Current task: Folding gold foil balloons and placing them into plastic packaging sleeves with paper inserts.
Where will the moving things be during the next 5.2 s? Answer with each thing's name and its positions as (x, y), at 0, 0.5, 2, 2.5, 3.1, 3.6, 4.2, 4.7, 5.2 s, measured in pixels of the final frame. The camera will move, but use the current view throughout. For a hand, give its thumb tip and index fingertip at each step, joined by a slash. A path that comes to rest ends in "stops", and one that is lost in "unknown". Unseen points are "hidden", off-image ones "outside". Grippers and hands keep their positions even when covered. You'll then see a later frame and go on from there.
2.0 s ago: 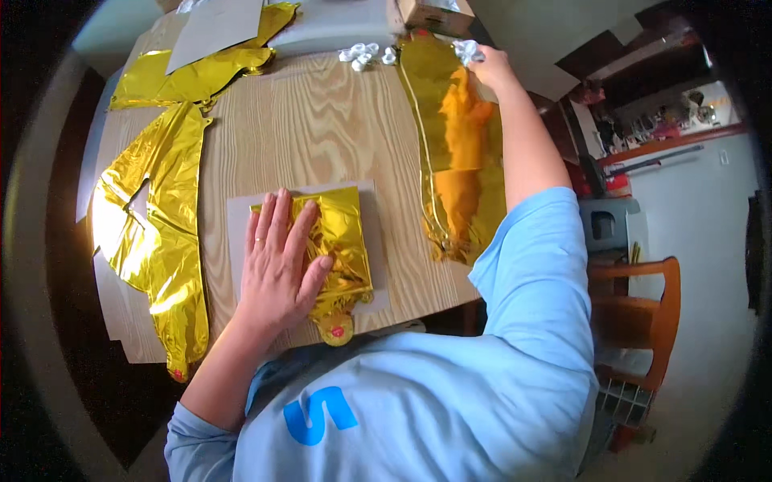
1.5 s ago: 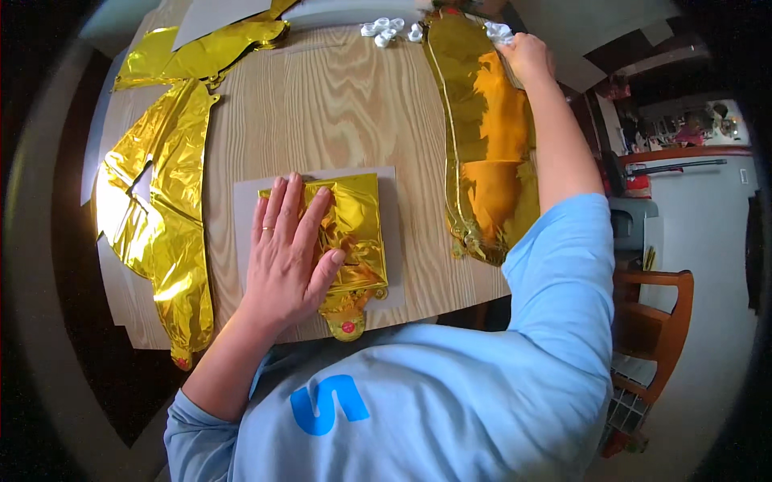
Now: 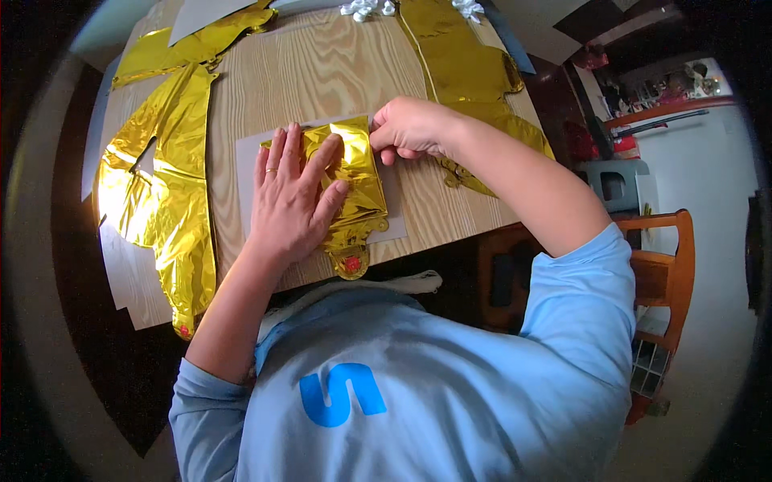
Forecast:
left hand: (337, 182)/(326, 136) (346, 187)/(334, 141) (334, 191)/(329, 141) (330, 190)/(323, 137) (325, 191)/(316, 138) (323, 189)/(313, 134) (376, 200)/(350, 132) (334, 202)/(296, 142) (283, 213)/(252, 163)
right hand: (366, 146)/(366, 150) (382, 152)/(395, 130) (351, 203)/(352, 138) (349, 167)/(364, 102) (357, 173)/(378, 120) (338, 179)/(343, 126) (335, 196)/(343, 131) (333, 192)/(352, 131) (330, 184)/(347, 125)

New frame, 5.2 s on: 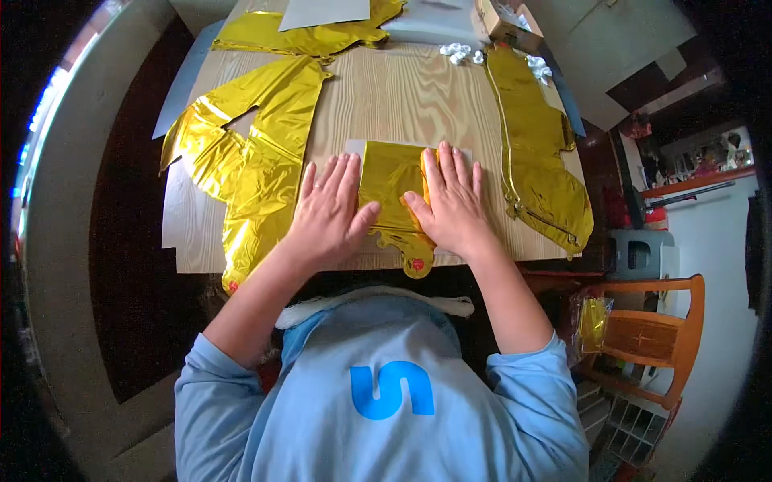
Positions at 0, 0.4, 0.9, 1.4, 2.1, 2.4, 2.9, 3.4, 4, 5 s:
folded gold foil balloon: (392, 195) (392, 195) (392, 195) (392, 195) (422, 194) (415, 189) (417, 196) (420, 215) (427, 228) (413, 215)
small white ribbon roll: hidden hidden hidden hidden hidden (458, 60) (454, 94) (446, 259) (406, 214) hidden
left hand: (370, 204)/(350, 156) (383, 247)/(390, 204) (385, 261)/(390, 232) (377, 257)/(386, 239) (370, 253)/(378, 237) (368, 254)/(377, 238) (369, 246)/(375, 236) (364, 212)/(374, 200) (373, 190)/(377, 183) (400, 259)/(391, 209)
right hand: (410, 193)/(434, 147) (412, 218)/(431, 167) (412, 221)/(430, 168) (413, 221)/(431, 168) (453, 66)/(455, 63) (455, 68)/(459, 66) (457, 95)/(461, 94) (461, 262)/(459, 251) (454, 258)/(451, 248) (424, 214)/(435, 168)

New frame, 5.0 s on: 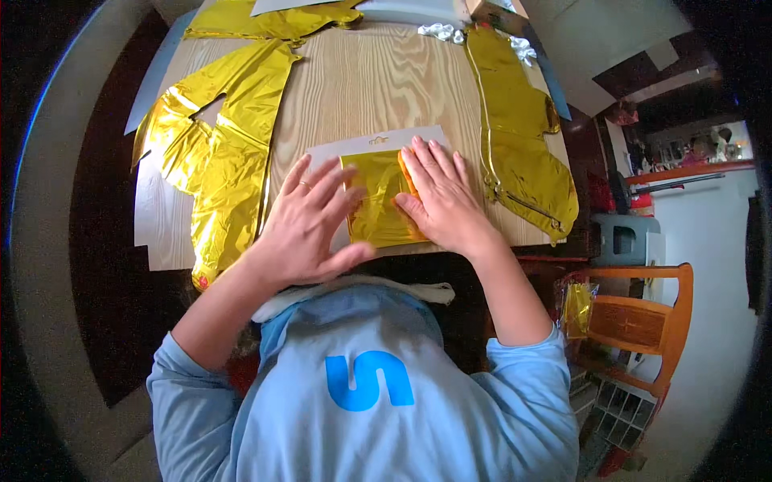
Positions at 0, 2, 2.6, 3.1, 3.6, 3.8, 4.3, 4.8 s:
folded gold foil balloon: (384, 200) (383, 191) (383, 191) (383, 191) (376, 217) (379, 241) (384, 246) (391, 258)
paper insert card: (380, 193) (380, 193) (380, 193) (380, 193) (371, 217) (373, 238) (382, 242) (385, 257)
clear plastic sleeve: hidden (405, 6) outside (352, 67) (361, 109) (350, 117) (356, 127) (352, 142)
left hand: (371, 247)/(361, 195) (368, 226)/(370, 179) (373, 240)/(355, 179) (335, 97)/(352, 73) (321, 117)/(343, 98) (327, 151)/(344, 129) (337, 159)/(333, 151) (345, 176)/(341, 170)
right hand: (398, 198)/(409, 150) (421, 1)/(434, 6) outside (378, 82)/(392, 92) (384, 185)/(387, 155) (444, 216)/(447, 200) (401, 280)/(403, 263) (418, 275)/(417, 246)

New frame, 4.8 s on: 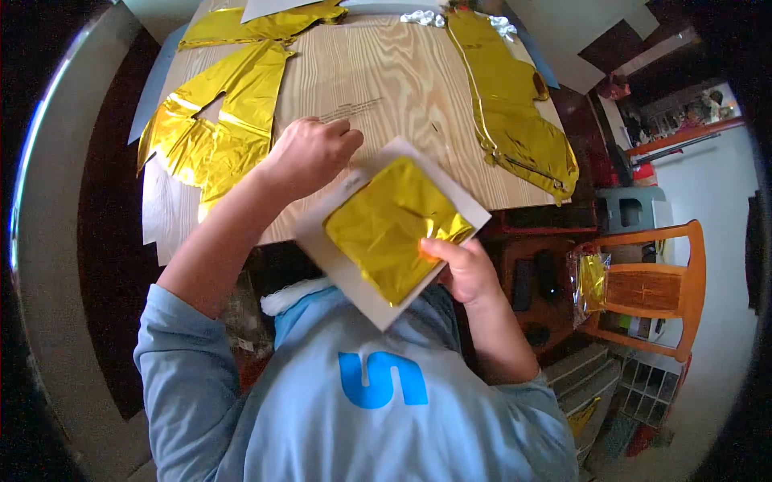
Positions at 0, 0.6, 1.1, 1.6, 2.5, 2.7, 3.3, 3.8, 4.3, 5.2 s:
folded gold foil balloon: (398, 229) (393, 210) (388, 209) (389, 207) (366, 261) (368, 279) (378, 270) (356, 212) (339, 202) (366, 199)
paper insert card: (393, 231) (390, 209) (386, 207) (385, 206) (366, 259) (367, 277) (372, 262) (351, 213) (333, 198) (360, 196)
clear plastic sleeve: (350, 120) (342, 123) (348, 124) (351, 127) (346, 209) (358, 235) (366, 234) (342, 191) (327, 183) (358, 194)
left hand: (346, 154)/(341, 148) (346, 169)/(349, 153) (352, 185)/(352, 167) (356, 200)/(370, 174) (308, 246)/(324, 234) (318, 246)/(334, 242) (327, 279)/(342, 282) (278, 256)/(331, 229) (316, 241)/(326, 225) (371, 260)/(385, 256)
right hand: (427, 242)/(423, 216) (410, 232)/(415, 211) (396, 235)/(399, 216) (396, 230)/(394, 212) (405, 297)/(403, 270) (478, 235)/(434, 226) (454, 236)/(443, 232) (392, 253)/(382, 237) (368, 253)/(357, 237) (382, 260)/(370, 235)

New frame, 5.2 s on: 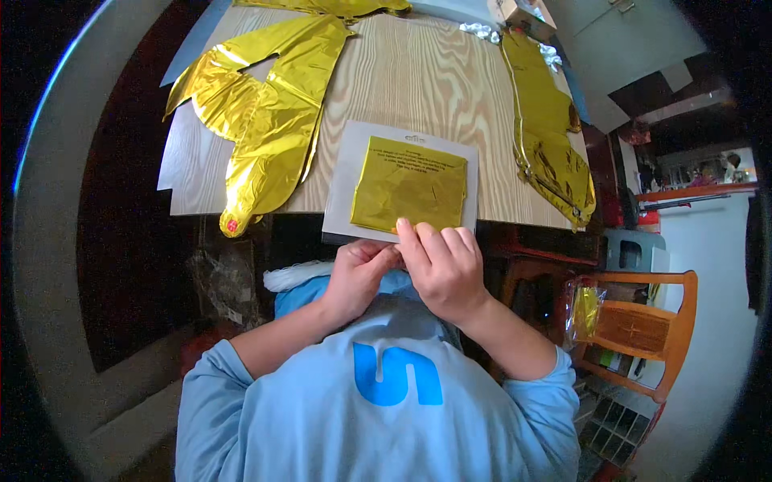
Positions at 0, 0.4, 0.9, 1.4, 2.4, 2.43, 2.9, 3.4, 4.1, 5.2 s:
folded gold foil balloon: (410, 187) (414, 178) (418, 179) (422, 171) (433, 153) (433, 153) (433, 153) (433, 153) (436, 126) (428, 106)
paper insert card: (404, 183) (409, 176) (413, 179) (416, 170) (427, 152) (427, 152) (427, 152) (427, 152) (427, 128) (419, 105)
clear plastic sleeve: (404, 181) (409, 178) (413, 182) (416, 173) (427, 153) (427, 153) (427, 153) (427, 153) (427, 130) (421, 110)
left hand: (398, 248)/(412, 247) (404, 250)/(417, 248) (404, 257)/(407, 267) (407, 257)/(409, 265) (383, 220)/(408, 175) (383, 220)/(409, 175) (393, 216)/(401, 149) (382, 224)/(387, 153) (381, 173)/(385, 161) (389, 142)/(392, 131)
right hand: (412, 249)/(407, 223) (411, 242)/(414, 224) (395, 247)/(391, 227) (388, 238)/(390, 220) (451, 223)/(464, 186) (451, 222)/(464, 185) (467, 212)/(475, 175) (504, 192)/(512, 178) (480, 185)/(489, 173) (442, 153)/(442, 133)

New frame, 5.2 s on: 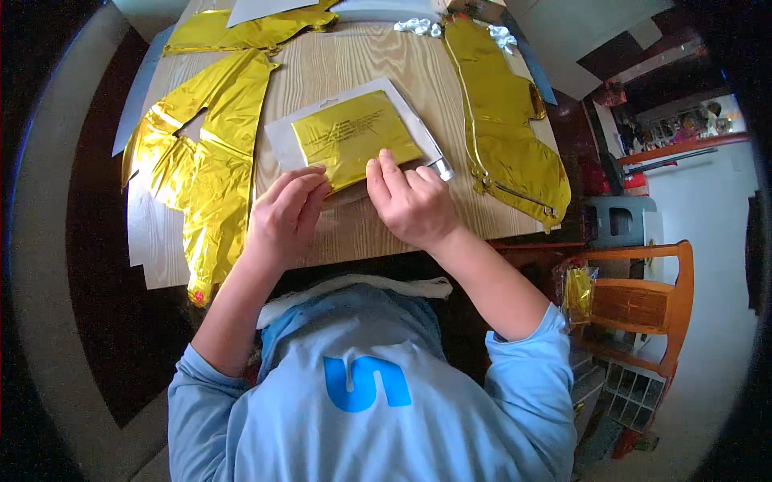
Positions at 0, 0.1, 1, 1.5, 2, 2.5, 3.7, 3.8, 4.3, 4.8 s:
folded gold foil balloon: (356, 140) (359, 146) (384, 188) (394, 208) (398, 241) (394, 259) (387, 262) (386, 261) (394, 231) (370, 168)
paper insert card: (350, 136) (350, 138) (365, 147) stops
left hand: (321, 189)/(322, 178) (318, 189)/(319, 178) (321, 234)/(342, 239) (347, 221)/(365, 220) (352, 248)/(361, 252) (344, 284)/(348, 289) (348, 239)/(334, 201) (348, 238)/(328, 192) (352, 201)/(328, 147) (332, 121)/(340, 113)
right hand: (384, 183)/(379, 162) (385, 191)/(383, 171) (415, 233)/(411, 212) (418, 255)/(415, 241) (459, 255)/(442, 251) (429, 268)/(416, 259) (421, 259)/(412, 251) (423, 257)/(414, 262) (439, 212)/(429, 220) (422, 145)/(415, 159)

